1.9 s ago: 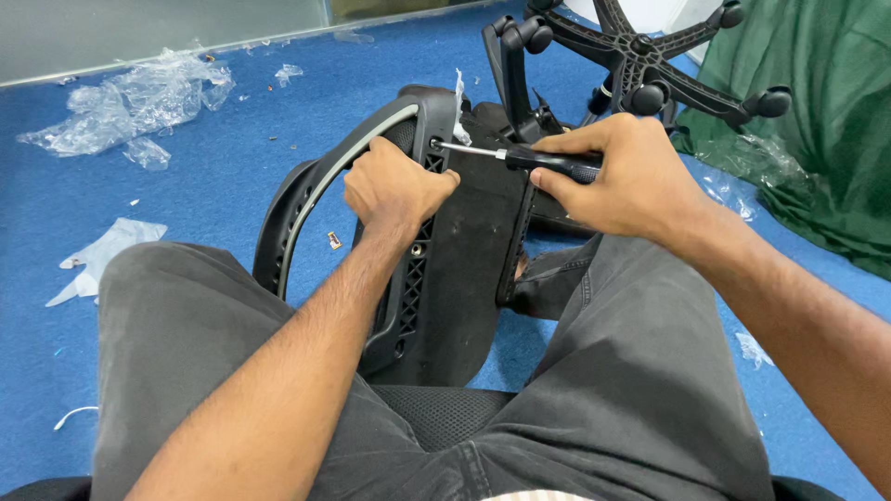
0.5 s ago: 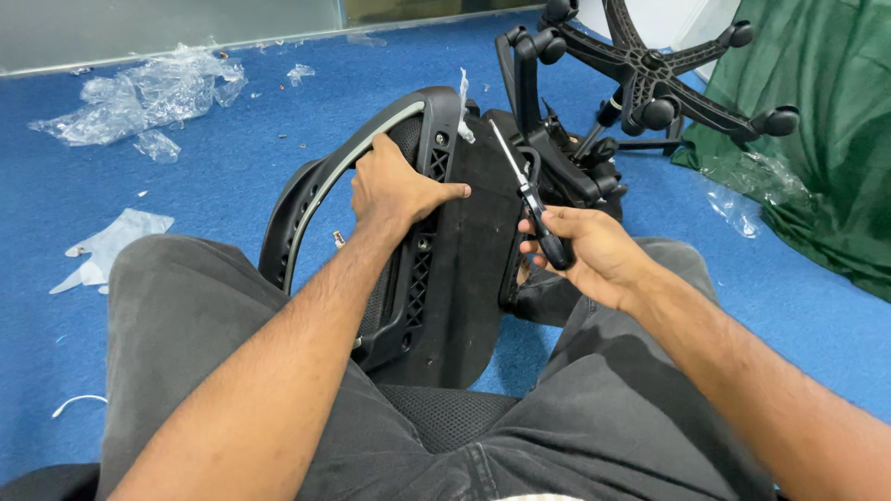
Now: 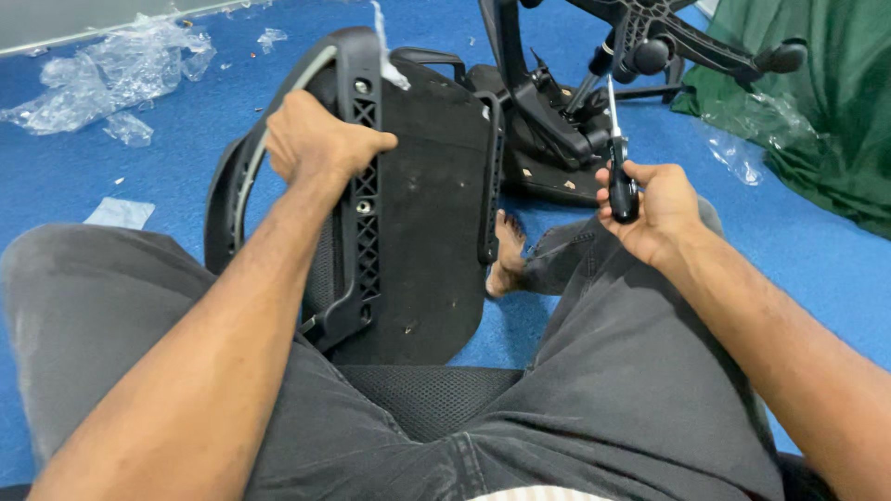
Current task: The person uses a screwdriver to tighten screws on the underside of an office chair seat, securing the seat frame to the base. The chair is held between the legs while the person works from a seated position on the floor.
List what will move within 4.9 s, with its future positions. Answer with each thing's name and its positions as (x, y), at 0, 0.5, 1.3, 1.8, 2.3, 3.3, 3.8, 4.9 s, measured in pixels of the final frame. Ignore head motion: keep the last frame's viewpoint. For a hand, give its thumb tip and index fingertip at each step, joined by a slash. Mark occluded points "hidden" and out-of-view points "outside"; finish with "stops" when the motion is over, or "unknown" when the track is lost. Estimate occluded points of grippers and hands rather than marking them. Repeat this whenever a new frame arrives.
black-handled screwdriver: (617, 150) (553, 156) hidden hidden hidden (476, 181) (449, 235) (465, 189)
black chair seat with armrests: (397, 209) (320, 247) (299, 232) (335, 251) (353, 264) (399, 261) (436, 224) (445, 209)
left hand: (390, 137)/(329, 132) (272, 185)/(188, 184) (172, 190)/(102, 173) (216, 206)/(168, 180) (248, 228)/(177, 188) (368, 315)/(276, 260) (429, 243)/(344, 221) (402, 278)/(338, 217)
right hand: (629, 163)/(610, 170) (564, 166)/(543, 172) (534, 257)/(547, 264) (521, 259)/(532, 264) (529, 252)/(537, 256) (452, 182)/(454, 203) (432, 233)/(427, 253) (450, 186)/(447, 209)

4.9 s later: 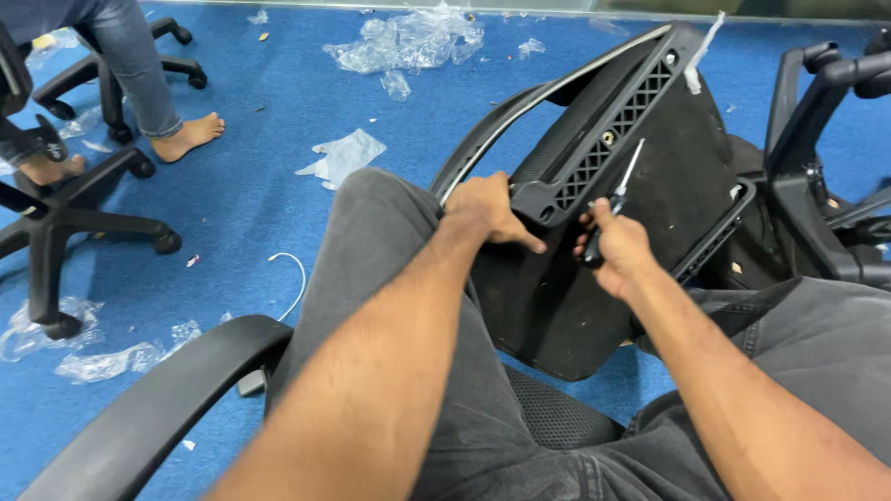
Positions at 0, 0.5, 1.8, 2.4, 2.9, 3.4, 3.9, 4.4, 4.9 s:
black-handled screwdriver: (614, 203) (593, 217) (595, 184) (555, 159) (533, 160) (543, 164) (584, 180) (624, 175) (653, 187)
black chair seat with armrests: (599, 209) (592, 207) (552, 218) (545, 231) (545, 235) (547, 228) (547, 225) (547, 234) (554, 236)
small metal screw: hidden hidden (560, 194) (519, 187) (522, 191) (525, 195) (536, 194) (536, 194) (549, 200)
left hand: (539, 253)/(498, 187) (542, 233)/(507, 193) (520, 194)/(483, 160) (506, 190)/(485, 175) (509, 196)/(489, 178) (512, 208)/(487, 185) (528, 186)/(476, 162) (539, 184)/(492, 183) (544, 189)/(500, 181)
right hand: (601, 196)/(589, 216) (580, 209)/(564, 224) (567, 187)/(562, 198) (529, 188)/(533, 185) (522, 190)/(529, 179) (534, 198)/(533, 189) (551, 189)/(560, 207) (648, 173)/(663, 166) (687, 168)/(707, 168)

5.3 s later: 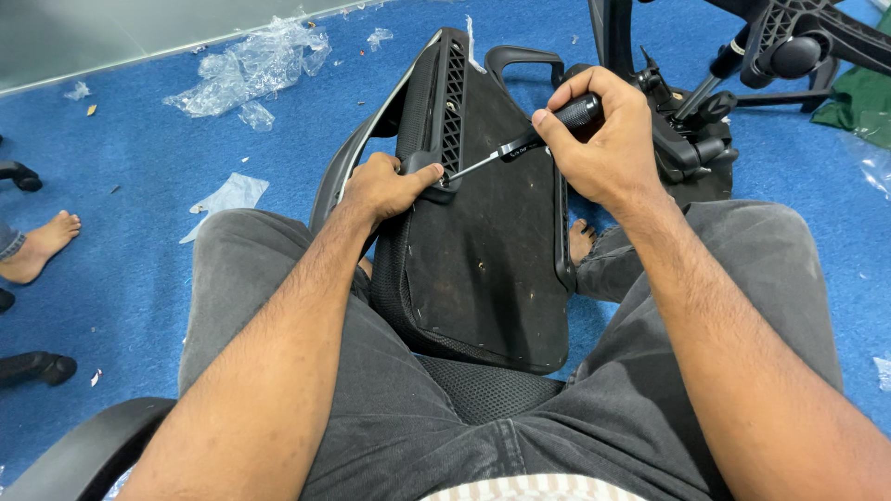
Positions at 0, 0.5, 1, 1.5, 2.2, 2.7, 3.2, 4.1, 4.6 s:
black-handled screwdriver: (522, 143) (516, 131) (510, 143) (505, 138) (506, 140) (505, 136) (504, 133) (504, 133) (512, 144)
left hand: (437, 171)/(397, 177) (445, 176)/(397, 174) (431, 181)/(399, 191) (436, 181)/(403, 192) (435, 183)/(398, 191) (435, 182)/(397, 189) (435, 182)/(402, 194) (437, 178)/(395, 182) (435, 181)/(400, 194)
right hand: (539, 118)/(556, 112) (539, 127)/(542, 89) (541, 87)/(547, 92) (533, 87)/(548, 71) (536, 91)/(544, 78) (526, 106)/(533, 85) (529, 94)/(536, 88) (523, 104)/(531, 60) (532, 109)/(545, 98)

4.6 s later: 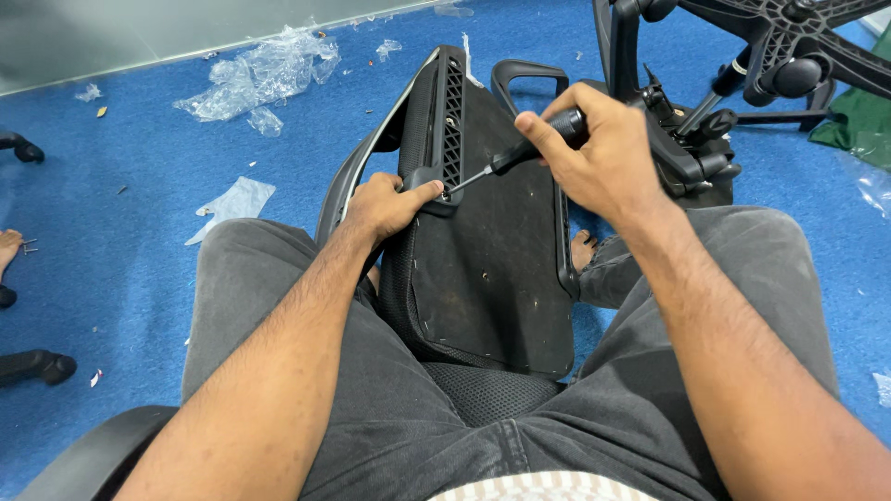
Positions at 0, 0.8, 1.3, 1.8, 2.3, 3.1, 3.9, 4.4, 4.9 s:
black-handled screwdriver: (515, 156) (522, 150) (526, 148) (522, 148) (538, 146) (527, 140) (535, 141) (536, 143) (538, 148)
small metal screw: (445, 195) (454, 194) (453, 188) (448, 190) (464, 197) stops
left hand: (438, 189)/(403, 201) (463, 208)/(406, 183) (475, 199)/(396, 156) (476, 203)/(404, 170) (477, 211)/(433, 195) (475, 207)/(412, 166) stops
right hand: (535, 122)/(548, 111) (553, 118)/(566, 95) (560, 126)/(570, 96) (558, 123)/(570, 93) (555, 100)/(573, 87) (560, 105)/(562, 76) (569, 82)/(575, 74) (573, 96)/(576, 113) (569, 97)/(575, 104)

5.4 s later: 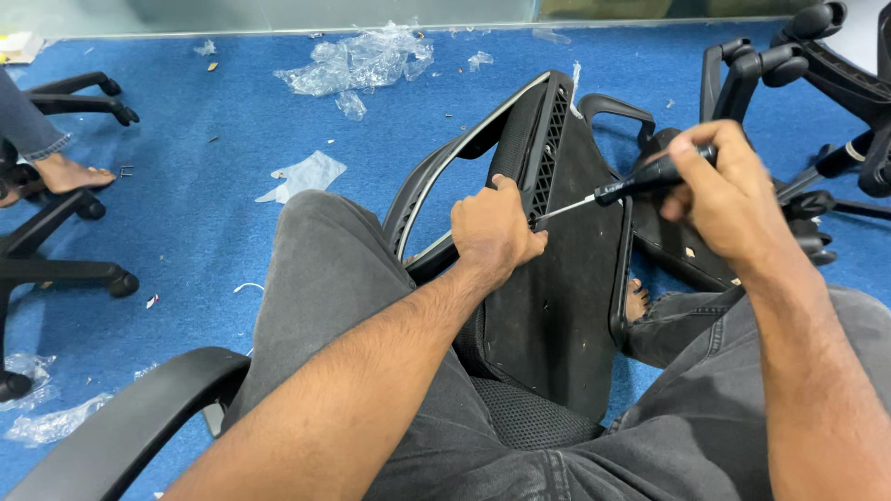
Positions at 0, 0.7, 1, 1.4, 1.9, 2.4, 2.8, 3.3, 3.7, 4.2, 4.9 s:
left hand: (542, 237)/(495, 179) (535, 238)/(483, 179) (539, 238)/(488, 178) (541, 237)/(486, 180) (542, 236)/(489, 181) (543, 234)/(491, 179) (544, 234)/(491, 181) (545, 237)/(490, 182) (545, 238)/(490, 182) (547, 235)/(493, 177) (546, 233)/(496, 197)
right hand: (670, 144)/(666, 160) (650, 169)/(650, 175) (682, 159)/(663, 149) (673, 178)/(671, 156) (667, 175)/(662, 170) (673, 153)/(658, 157) (662, 164)/(673, 176) (679, 158)/(677, 151) (672, 164)/(673, 157) (674, 168)/(678, 144) (679, 163)/(675, 152)

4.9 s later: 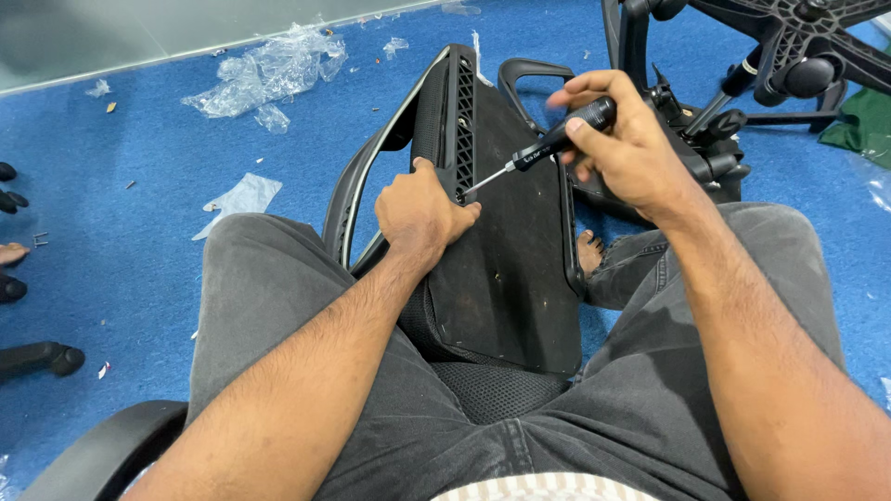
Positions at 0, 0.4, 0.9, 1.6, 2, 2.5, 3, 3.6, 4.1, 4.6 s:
black-handled screwdriver: (535, 153) (540, 166) (570, 172) (544, 193) (546, 195) (567, 190) (592, 220) (593, 212) (595, 227) (620, 224)
black chair seat with armrests: (479, 223) (479, 226) (481, 229) (474, 231) (473, 233) (487, 232) (493, 237) (498, 233) (495, 236) (502, 233)
small metal screw: (465, 193) (466, 196) (465, 195) (462, 194) (463, 204) (492, 209) (504, 216) (506, 213) (504, 214) hidden
left hand: (477, 209)/(421, 184) (475, 212)/(429, 187) (498, 218)/(432, 192) (487, 182)/(444, 171) (483, 199)/(443, 183) (519, 199)/(455, 179) (523, 187)/(467, 183) (523, 186)/(469, 178) (519, 188)/(466, 184) (524, 179)/(471, 184)
right hand: (573, 113)/(570, 103) (562, 138)/(562, 139) (605, 182)/(583, 152) (570, 212)/(544, 178) (566, 213)/(543, 184) (591, 201)/(568, 176) (609, 206)/(599, 231) (615, 228)/(600, 200) (615, 209)/(608, 241) (650, 245)/(637, 209)

